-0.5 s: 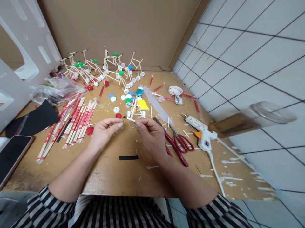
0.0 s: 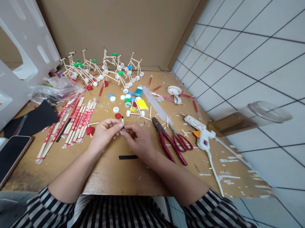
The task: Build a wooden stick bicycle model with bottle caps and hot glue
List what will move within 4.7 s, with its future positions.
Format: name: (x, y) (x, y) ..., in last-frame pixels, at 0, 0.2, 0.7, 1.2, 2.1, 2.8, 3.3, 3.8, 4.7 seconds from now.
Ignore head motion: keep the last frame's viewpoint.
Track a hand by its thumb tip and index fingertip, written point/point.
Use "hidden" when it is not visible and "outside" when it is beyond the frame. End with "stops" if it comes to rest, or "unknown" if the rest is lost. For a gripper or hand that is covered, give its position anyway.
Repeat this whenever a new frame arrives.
wooden stick bicycle frame with black grips: (122, 124) (120, 124) (126, 141) (124, 143) (125, 141) (123, 141) (122, 141) (123, 139) (142, 139)
left hand: (127, 123)/(121, 125) (126, 126)/(119, 123) (117, 129)/(118, 126) (118, 129)/(119, 125) (120, 122)/(120, 125) (121, 127)/(120, 127) (118, 126)/(120, 126) (122, 128)/(121, 124) (124, 127)/(122, 120)
right hand: (121, 130)/(121, 132) (119, 134)/(116, 129) (132, 123)/(127, 122) (123, 127)/(121, 128) (128, 125)/(128, 126) (127, 125)/(129, 128) (127, 125)/(129, 128) (127, 124)/(129, 126) (123, 130)/(128, 131)

